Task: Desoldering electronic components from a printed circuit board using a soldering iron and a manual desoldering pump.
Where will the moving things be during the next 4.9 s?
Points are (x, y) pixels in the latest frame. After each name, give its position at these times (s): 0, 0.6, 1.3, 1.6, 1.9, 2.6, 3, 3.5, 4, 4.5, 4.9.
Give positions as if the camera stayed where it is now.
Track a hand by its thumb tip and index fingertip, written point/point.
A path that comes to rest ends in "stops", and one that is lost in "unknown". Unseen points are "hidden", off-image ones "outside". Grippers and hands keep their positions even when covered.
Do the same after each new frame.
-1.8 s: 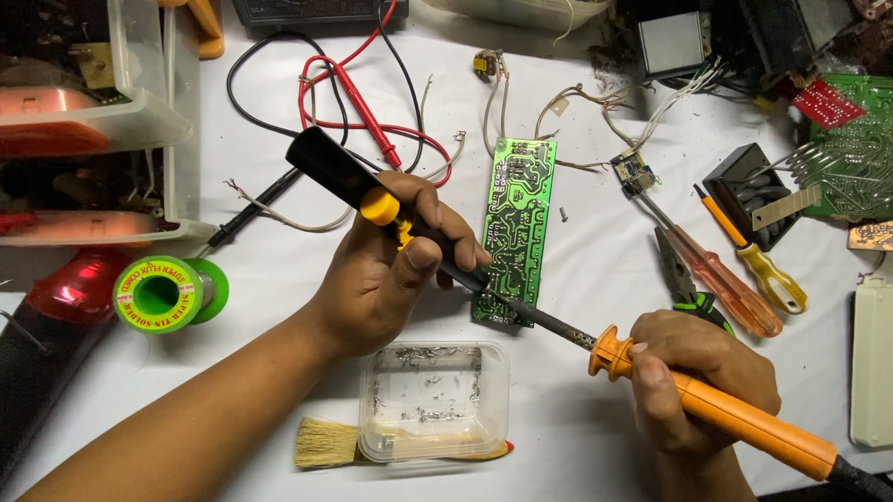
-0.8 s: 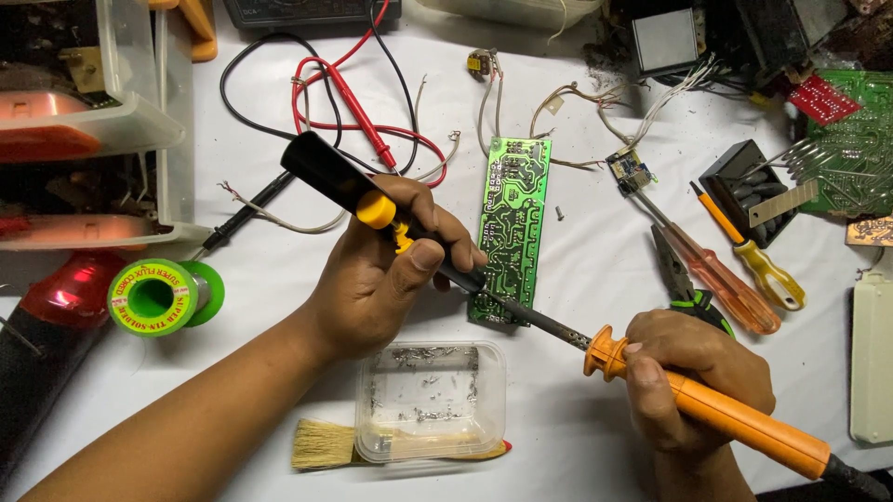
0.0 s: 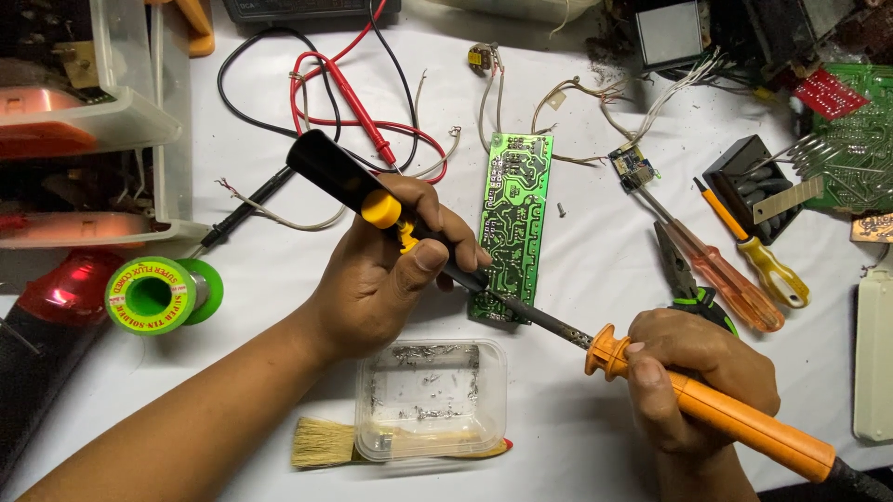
orange soldering iron: (679, 390) (739, 390) (726, 398) (712, 391) (688, 393) (670, 389) stops
black and yellow desoldering pump: (398, 220) (332, 196) (347, 499) (356, 433) (369, 306) (402, 222) (388, 204) (368, 193) stops
left hand: (432, 248)/(431, 227) (374, 220)/(379, 146) outside outside/(391, 406) (400, 382)/(415, 285) (430, 263)/(436, 211) (407, 240)/(423, 199) (381, 221)/(401, 185) (381, 221)/(403, 194) stops
right hand: (646, 355)/(644, 359) (716, 357)/(712, 352) (687, 354)/(685, 363) (677, 350)/(673, 359) (653, 354)/(649, 362) (638, 347)/(635, 356) (637, 355)/(632, 362) (638, 354)/(634, 358) stops

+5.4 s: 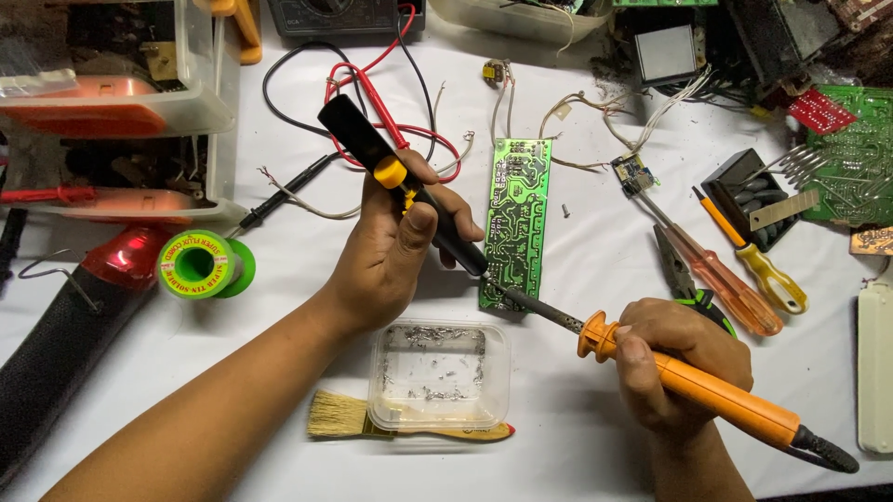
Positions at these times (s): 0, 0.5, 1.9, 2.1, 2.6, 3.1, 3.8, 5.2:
orange soldering iron: (663, 371) (663, 369) (728, 372) (724, 376) (721, 382) (719, 348) (690, 348) (695, 302)
black and yellow desoldering pump: (405, 188) (408, 190) (340, 338) (373, 433) (372, 342) (459, 179) (440, 169) (427, 170)
left hand: (421, 213)/(432, 188) (425, 215)/(435, 192) (95, 416)/(374, 374) unknown
right hand: (633, 334)/(630, 340) (632, 334)/(629, 340) (707, 338)/(695, 341) (695, 337)/(689, 346) (690, 341)/(686, 351) (685, 315)/(678, 331) (657, 314)/(654, 327) (661, 274)/(658, 293)

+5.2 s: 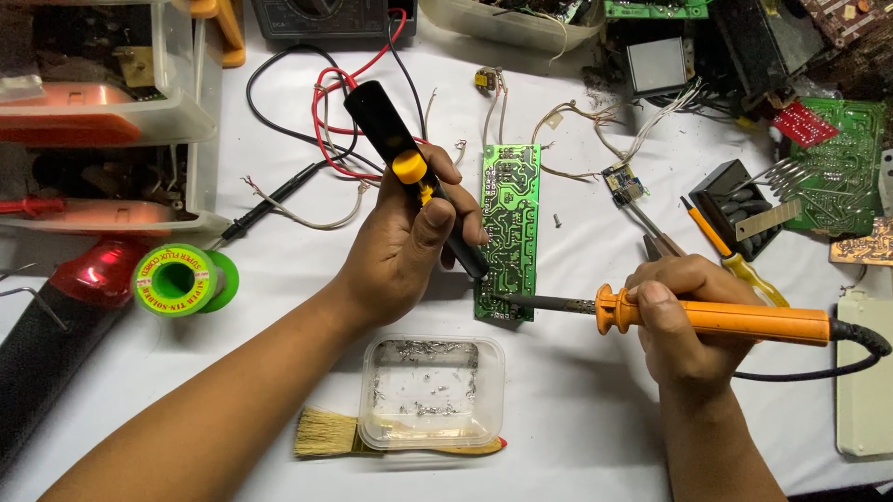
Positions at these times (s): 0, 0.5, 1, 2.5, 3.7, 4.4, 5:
orange soldering iron: (687, 315) (684, 315) (684, 324) (683, 331) (696, 333) (741, 345) (726, 355)
black and yellow desoldering pump: (420, 183) (420, 181) (420, 182) (423, 191) (414, 191) (328, 433) (335, 409)
right hand: (653, 287)/(649, 305) (652, 287)/(651, 306) (652, 294)/(651, 312) (649, 300)/(648, 318) (660, 303)/(661, 319) (705, 312)/(699, 329) (695, 323)/(686, 337)

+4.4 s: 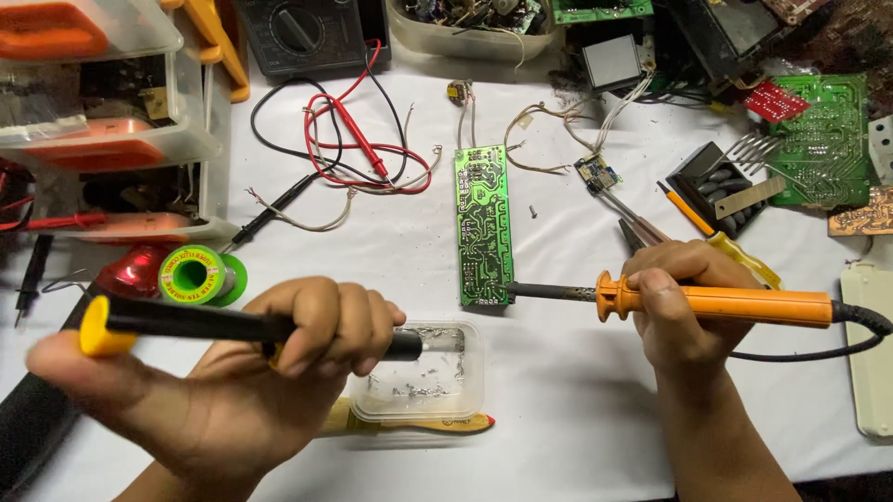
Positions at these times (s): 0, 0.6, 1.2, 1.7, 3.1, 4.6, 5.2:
orange soldering iron: (687, 301) (673, 311) (648, 328) (622, 347) (613, 360) stops
black and yellow desoldering pump: (265, 329) (293, 339) (330, 213) (360, 217) (368, 213) (365, 219) (373, 224)
left hand: (60, 377)/(285, 361) (267, 354)/(313, 361) (341, 245)/(358, 209) (387, 238)/(385, 215) (394, 230)/(393, 213) (389, 239)/(390, 218) (397, 246)/(397, 224)
right hand: (651, 273)/(650, 291) (640, 283)/(638, 299) (609, 296)/(614, 312) (584, 311)/(598, 331) (575, 323)/(577, 331) stops

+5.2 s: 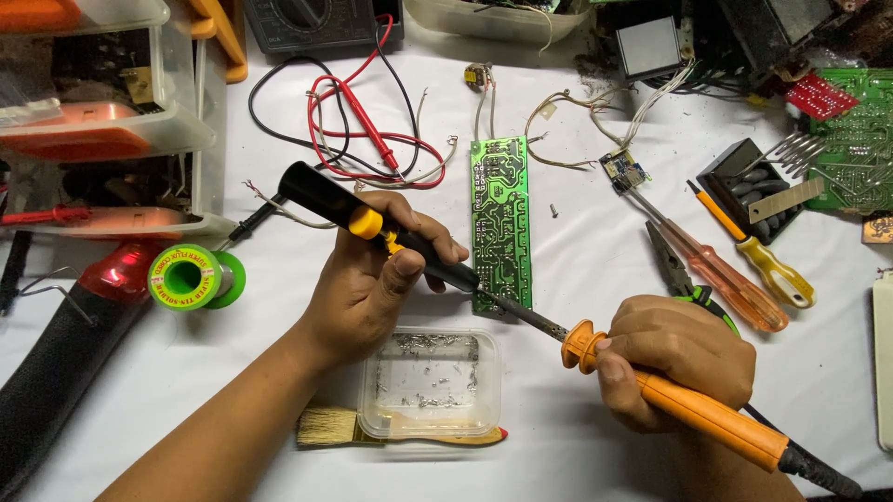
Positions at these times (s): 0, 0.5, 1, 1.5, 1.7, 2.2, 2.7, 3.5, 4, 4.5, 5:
orange soldering iron: (650, 388) (650, 387) (732, 382) (727, 365) (728, 364) (725, 363) (726, 366) (727, 370) (725, 368) (726, 368) (711, 338)
black and yellow desoldering pump: (384, 231) (389, 235) (338, 249) (366, 383) (348, 371) (334, 316) (325, 348) (315, 296) (340, 370) (346, 364) (315, 160)
left hand: (411, 259)/(410, 231) (415, 258)/(413, 233) (358, 278)/(355, 209) (285, 387)/(371, 416) (334, 398)/(359, 392) (352, 352)/(376, 316) (130, 362)/(333, 375) (334, 312)/(351, 280) (144, 395)/(347, 396) (331, 409)/(378, 360) (315, 202)/(341, 151)
right hand: (609, 347)/(609, 354) (606, 348)/(607, 351) (704, 343)/(692, 345) (693, 322)/(690, 337) (698, 319)/(691, 334) (695, 321)/(686, 332) (690, 318)/(690, 337) (692, 325)/(689, 341) (691, 326)/(685, 337) (693, 324)/(687, 339) (681, 299)/(665, 312)

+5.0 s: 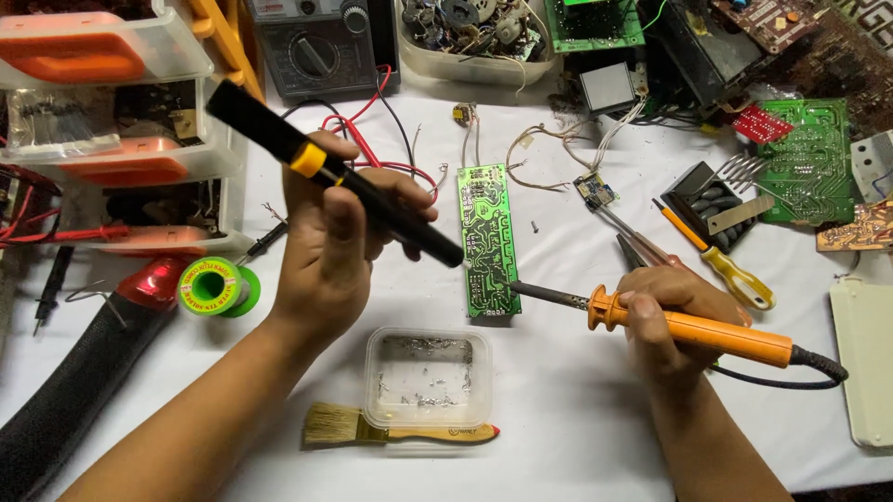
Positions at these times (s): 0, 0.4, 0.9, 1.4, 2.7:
orange soldering iron: (668, 325) (684, 319) (693, 313) (694, 316) (691, 322)
black and yellow desoldering pump: (335, 174) (389, 181) (414, 194) (421, 196) (409, 199)
long narrow green circuit board: (488, 240) (488, 240) (488, 240) (488, 237) (504, 248)
left hand: (336, 204)/(354, 169) (394, 193)/(409, 181) (422, 211)/(434, 198) (428, 212)/(442, 200) (418, 216)/(424, 201)
right hand: (640, 292)/(630, 306) (653, 295)/(648, 305) (674, 290)/(669, 298) (670, 294)/(664, 300) (663, 297)/(657, 300)

